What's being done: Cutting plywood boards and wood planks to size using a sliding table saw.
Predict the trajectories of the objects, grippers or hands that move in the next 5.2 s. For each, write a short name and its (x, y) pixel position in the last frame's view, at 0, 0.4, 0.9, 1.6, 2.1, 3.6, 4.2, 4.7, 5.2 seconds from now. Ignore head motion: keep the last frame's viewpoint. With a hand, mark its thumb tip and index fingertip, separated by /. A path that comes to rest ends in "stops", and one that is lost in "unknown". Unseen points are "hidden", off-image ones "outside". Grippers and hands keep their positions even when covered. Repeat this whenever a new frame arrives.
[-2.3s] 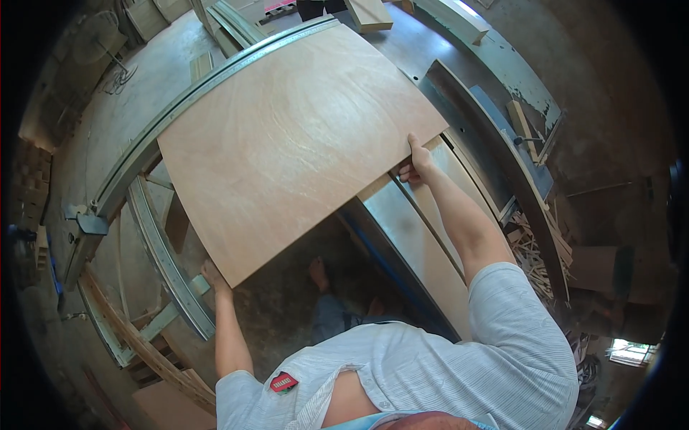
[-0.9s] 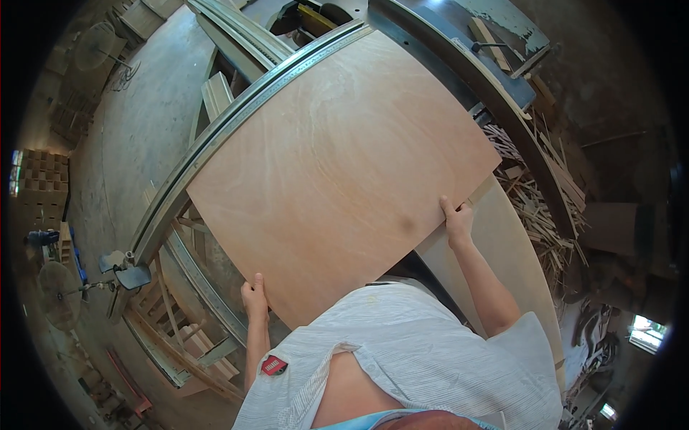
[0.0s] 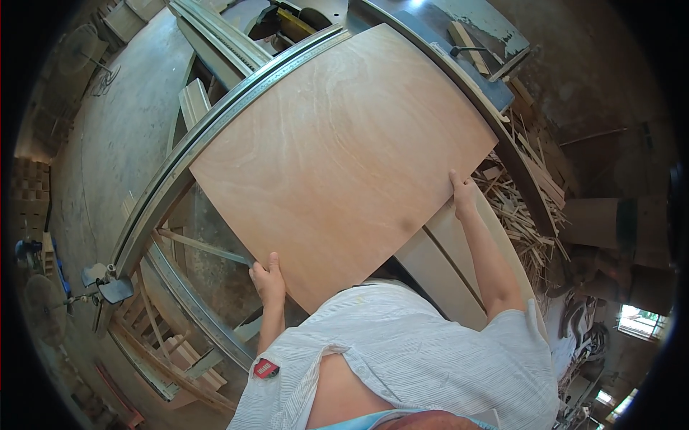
plywood board: (344, 163) (345, 160) (347, 155) (361, 154) (362, 165) (352, 193) (346, 174) (344, 163) (342, 165)
metal sliding saw carriage with crosscut fence: (205, 226) (205, 226) (202, 224) (203, 223) (206, 226) (229, 234) (227, 233) (208, 225) (208, 225)
left hand: (274, 254)/(266, 264) (283, 256)/(266, 266) (281, 249)/(264, 256) (279, 245)/(265, 248) (265, 250)/(264, 250) (269, 300)/(260, 296) (265, 298)/(261, 298) (268, 238)/(255, 246) (267, 237)/(259, 244)
right hand: (452, 170)/(452, 175) (455, 175)/(452, 184) (442, 184)/(429, 217) (442, 185)/(431, 216) (442, 182)/(431, 213) (441, 187)/(427, 209) (439, 189)/(429, 215) (421, 205)/(425, 210) (423, 207)/(427, 211)

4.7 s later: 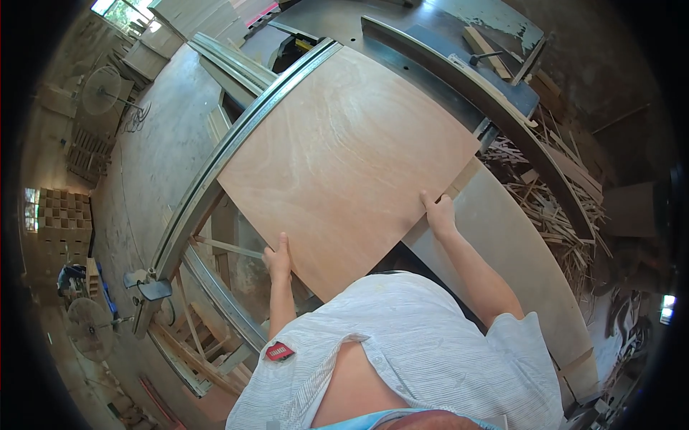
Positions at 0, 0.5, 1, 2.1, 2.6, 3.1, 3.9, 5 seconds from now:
plywood board: (344, 161) (343, 164) (360, 150) (364, 137) (369, 130) (370, 133) (377, 142) (375, 172)
metal sliding saw carriage with crosscut fence: (235, 228) (235, 228) (262, 216) (262, 216) (252, 203) (249, 199) (261, 219) (252, 209)
left hand: (283, 234)/(275, 244) (283, 233)/(279, 242) (309, 207)/(296, 219) (314, 200)/(297, 206) (371, 125)/(353, 96) unknown
right hand: (423, 192)/(432, 198) (425, 193)/(433, 198) (447, 164)/(452, 173) (440, 170)/(434, 203) (439, 168)/(435, 201) (437, 167)/(433, 201) (437, 165)/(435, 198) (434, 169)/(428, 190)

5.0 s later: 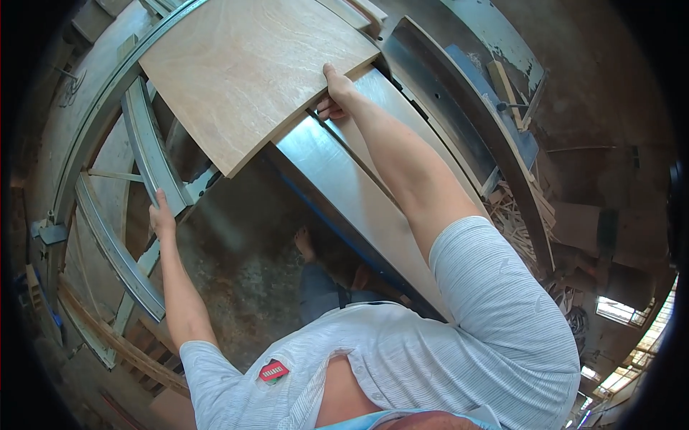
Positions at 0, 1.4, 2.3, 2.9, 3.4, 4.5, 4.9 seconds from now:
plywood board: (258, 70) (245, 56) (258, 50) (277, 38) (270, 35) (276, 29) (273, 30)
metal sliding saw carriage with crosscut fence: (151, 145) (144, 137) (146, 128) (146, 128) (146, 128) (136, 114) (141, 126)
left hand: (159, 189)/(161, 202) (174, 108)/(166, 121) (207, 82)/(194, 100) (229, 66)/(209, 82) (228, 66)/(206, 81) unknown
right hand: (327, 66)/(321, 95) (305, 94)/(319, 111) (326, 78)/(338, 94) (346, 65)/(355, 79) (333, 65)/(330, 100) (324, 62)/(323, 98) (324, 62)/(323, 97)

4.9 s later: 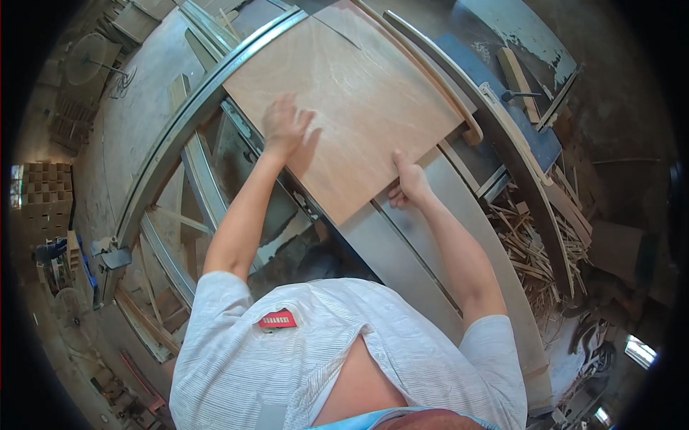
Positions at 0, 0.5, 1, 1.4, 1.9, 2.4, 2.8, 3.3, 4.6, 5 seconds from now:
plywood board: (344, 105) (349, 117) (349, 136) (340, 141) (340, 131) (331, 123) (324, 118) (329, 115) (360, 87) (360, 84)
metal sliding saw carriage with crosscut fence: (207, 185) (211, 198) (212, 196) (212, 200) (215, 202) (217, 208) (204, 183) (203, 174) stops
left hand: (308, 118)/(293, 98) (280, 218)/(276, 225) (281, 219)/(275, 223) (282, 222)/(276, 226) (283, 223)/(276, 228) (287, 227)/(279, 235) (275, 136)/(262, 141) (289, 122)/(268, 133) (321, 89)/(296, 103) (321, 85)/(293, 102)
right hand: (397, 151)/(393, 185) (397, 152)/(395, 180) (398, 157)/(392, 182) (383, 173)/(381, 182) (382, 173)/(389, 182) (382, 176)/(386, 186) (381, 175)/(385, 185) (385, 174)/(388, 185) (405, 151)/(402, 181) (404, 147)/(400, 180)

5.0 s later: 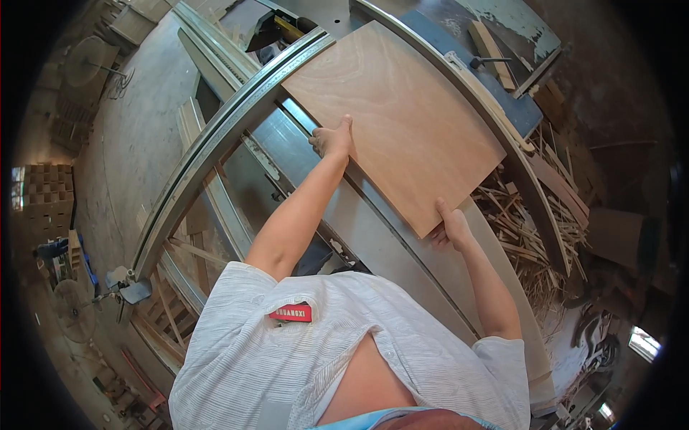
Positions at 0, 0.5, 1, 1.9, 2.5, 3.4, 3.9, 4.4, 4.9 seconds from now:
plywood board: (396, 121) (403, 126) (402, 130) (406, 150) (412, 196) (445, 269) (447, 266) (437, 255) (444, 267)
metal sliding saw carriage with crosscut fence: (226, 217) (230, 220) (249, 249) (275, 279) (277, 296) (277, 296) (277, 296) (248, 256) (245, 252)
left hand: (351, 119)/(318, 133) (347, 115)/(314, 131) (390, 164)/(352, 167) (391, 158)/(356, 159) (414, 216)/(382, 212) (387, 229)/(364, 218) (385, 223)/(364, 211) (304, 237)/(295, 235) (313, 253)/(305, 251)
right hand: (440, 198)/(433, 227) (440, 198)/(432, 226) (438, 199)/(433, 225) (439, 197)/(430, 218) (448, 238)/(438, 251) (480, 311)/(475, 311) (478, 308)/(474, 308) (475, 305)/(473, 302) (480, 318)/(477, 315)

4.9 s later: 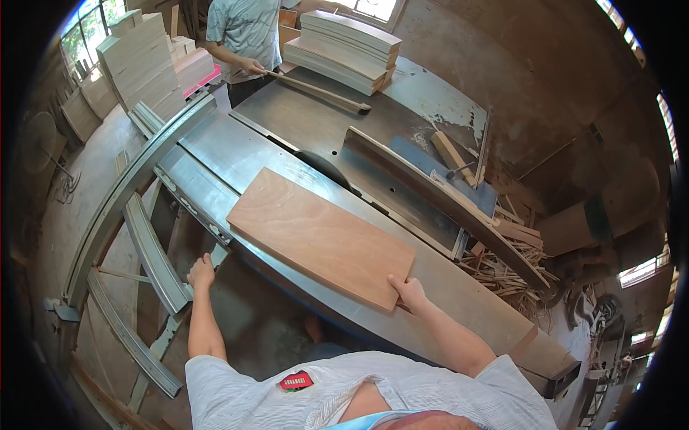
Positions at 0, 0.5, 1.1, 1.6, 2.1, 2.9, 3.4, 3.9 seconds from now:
plywood board: (321, 236) (342, 253) (339, 271) (331, 277) (309, 257) (318, 264) (306, 256) (306, 256)
left hand: (206, 254)/(204, 263) (214, 268)/(212, 278) (237, 224)/(233, 226) (236, 227)/(233, 232) (223, 209)/(218, 216) unknown
right hand: (390, 277)/(392, 283) (420, 301)/(423, 307) (441, 346)/(444, 350) (439, 369)/(445, 374) (410, 358)/(422, 363) (405, 360)/(418, 363) stops

